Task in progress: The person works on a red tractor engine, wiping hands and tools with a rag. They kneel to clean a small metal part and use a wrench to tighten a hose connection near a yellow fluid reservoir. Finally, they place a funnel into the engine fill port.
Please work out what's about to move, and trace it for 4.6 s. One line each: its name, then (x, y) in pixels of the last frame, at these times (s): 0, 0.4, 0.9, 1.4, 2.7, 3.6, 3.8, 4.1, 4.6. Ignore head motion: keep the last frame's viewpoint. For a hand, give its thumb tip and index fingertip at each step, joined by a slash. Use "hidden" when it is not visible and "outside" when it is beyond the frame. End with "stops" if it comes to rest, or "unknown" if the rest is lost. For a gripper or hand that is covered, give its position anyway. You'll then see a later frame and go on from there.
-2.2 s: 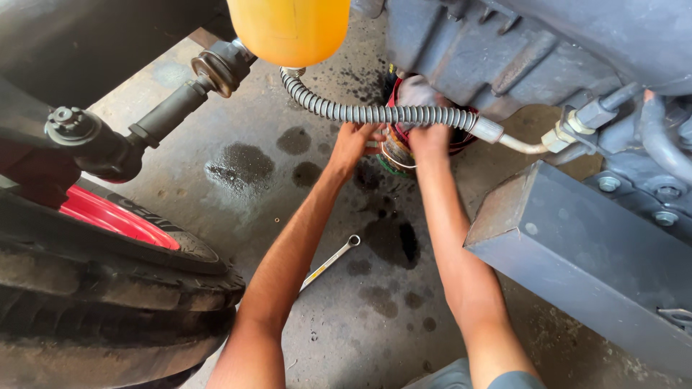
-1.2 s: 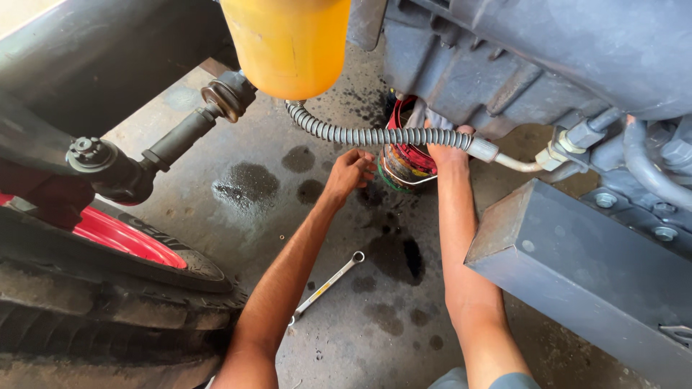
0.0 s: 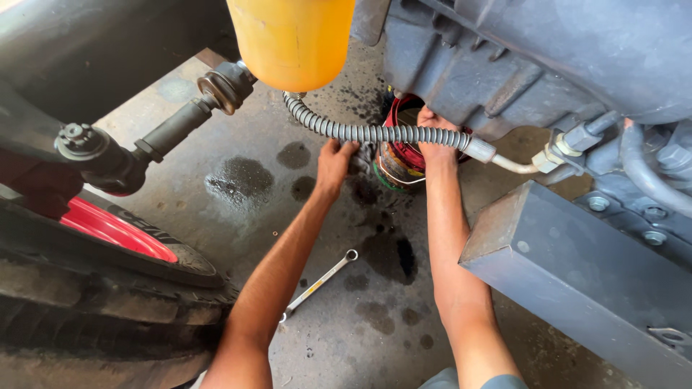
silver ring wrench: (318, 285) (318, 285) (318, 285) (318, 285) (318, 285) (318, 285) (316, 290) (346, 280) (411, 288)
grey cloth rag: (358, 158) (370, 160) (373, 165) (373, 163) (369, 160) (332, 192) (323, 191) (372, 154) hidden
left hand: (353, 144)/(354, 145) (362, 150)/(362, 150) (365, 151)/(364, 153) (366, 152)/(365, 154) (358, 149)/(362, 152) (325, 175)/(320, 178) (326, 187)/(322, 185) (357, 145)/(370, 153) (435, 101)/(436, 86)
right hand: (459, 102)/(449, 94) (459, 100)/(442, 96) (461, 93)/(439, 96) (467, 103)/(443, 100) (435, 102)/(416, 104) (341, 269)/(340, 268) (330, 277)/(330, 277) (356, 265)/(356, 265) (413, 257)/(408, 246)

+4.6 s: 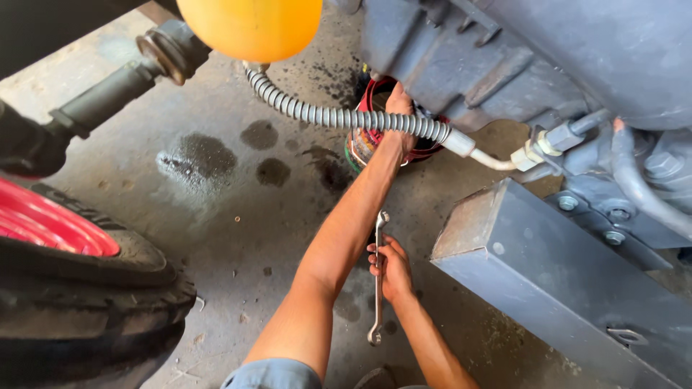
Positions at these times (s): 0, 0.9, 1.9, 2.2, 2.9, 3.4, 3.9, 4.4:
silver ring wrench: (378, 279) (384, 248) (369, 94) (359, 130) (427, 163) (402, 164) (362, 89) (372, 91)
left hand: (412, 85)/(414, 70) (416, 84)/(429, 84) (294, 157)/(288, 151) (295, 154)/(292, 147) (332, 152)/(338, 139) (359, 161)/(358, 148) (341, 90)/(333, 88) (342, 86)/(330, 89)
right hand: (381, 247)/(377, 235) (395, 225)/(393, 220) (391, 84)/(387, 76) (396, 91)/(393, 86) (424, 155)/(410, 152) (397, 162)/(386, 147) (332, 78)/(330, 60) (322, 81)/(322, 68)

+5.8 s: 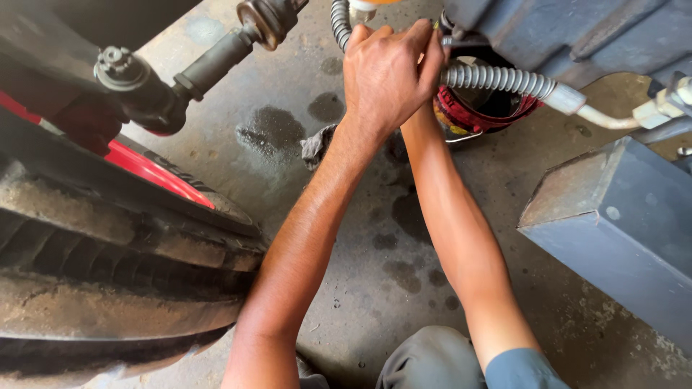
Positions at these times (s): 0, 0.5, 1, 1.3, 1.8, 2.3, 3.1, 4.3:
silver ring wrench: (454, 41) (453, 100) (451, 56) (415, 21) (430, 20) (426, 41) (430, 47) (436, 17)
left hand: (439, 34)/(419, 51) (438, 34)/(419, 48) (436, 39)/(418, 52) (442, 37)/(431, 21) (432, 34)/(419, 44) outside outside outside
right hand: (413, 40)/(408, 37) (462, 87)/(451, 82) (424, 48)/(421, 43) (415, 23)/(411, 20) (401, 28)/(395, 30) (401, 25)/(388, 31) (381, 37)/(398, 37) (424, 8)/(427, 3)

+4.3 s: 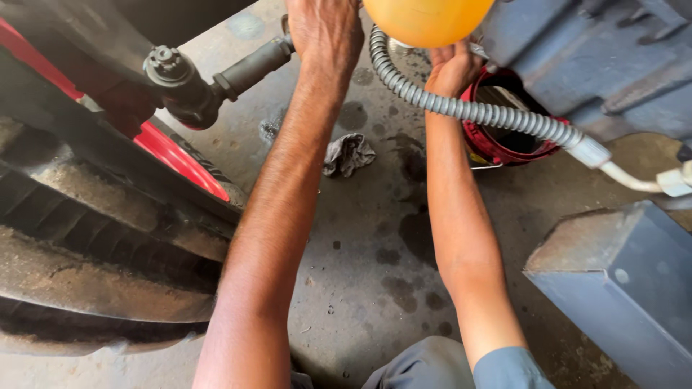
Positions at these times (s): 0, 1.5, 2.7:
right hand: (463, 39)/(466, 34) (445, 40)/(433, 22) (450, 38)/(437, 20)

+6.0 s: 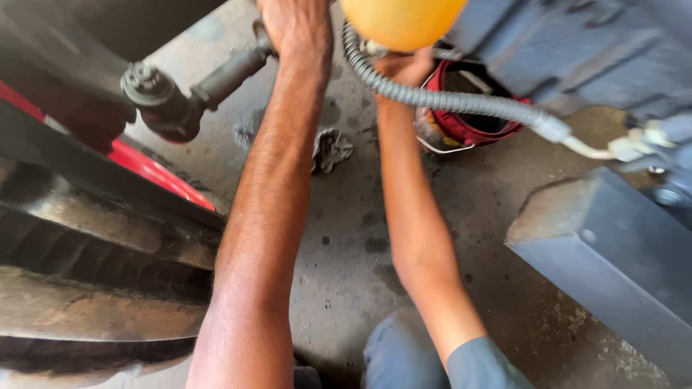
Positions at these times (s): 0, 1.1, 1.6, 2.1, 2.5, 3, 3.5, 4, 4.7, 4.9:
silver ring wrench: (436, 53) (495, 39) (334, 112) (345, 363) stops
grey cloth rag: (331, 149) (331, 149) (331, 149) (333, 145) (387, 119) (468, 101) (466, 108) (471, 108) (472, 102) (466, 100)
right hand: (417, 45)/(413, 35) (407, 42)/(398, 42) (375, 106)/(366, 105) (322, 165)/(323, 152) (412, 112)/(414, 107) (469, 72)/(468, 69) (469, 76)/(466, 72) (482, 67)/(480, 62) (488, 59)/(486, 53) (492, 55)/(490, 49)

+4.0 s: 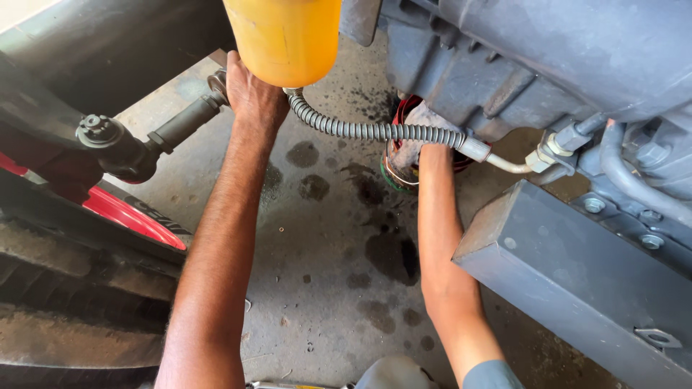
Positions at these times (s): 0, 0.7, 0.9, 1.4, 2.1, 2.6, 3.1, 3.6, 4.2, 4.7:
silver ring wrench: (296, 386) (296, 386) (296, 386) (296, 386) (296, 386) (296, 386) (296, 386) (267, 388) (325, 262) (339, 242)
grey cloth rag: (422, 132) (422, 127) (418, 125) (428, 132) (418, 128) (381, 206) (315, 284) (304, 270) (333, 221) (328, 206)
left hand: (279, 70)/(277, 62) (276, 66)/(271, 54) (277, 66)/(270, 52) (275, 68)/(273, 62) (275, 71)/(273, 59) (290, 129)/(289, 100) (328, 241)/(324, 240) (314, 229)/(308, 231) (338, 202)/(344, 203) (343, 195)/(340, 187)
right hand: (432, 96)/(430, 92) (437, 89)/(435, 83) (441, 85)/(438, 80) (440, 108)/(438, 101) (425, 104)/(421, 97) (366, 184)/(357, 179) (401, 195)/(403, 193) (297, 387)/(296, 374) (355, 255)/(352, 258) (359, 236)/(354, 231)

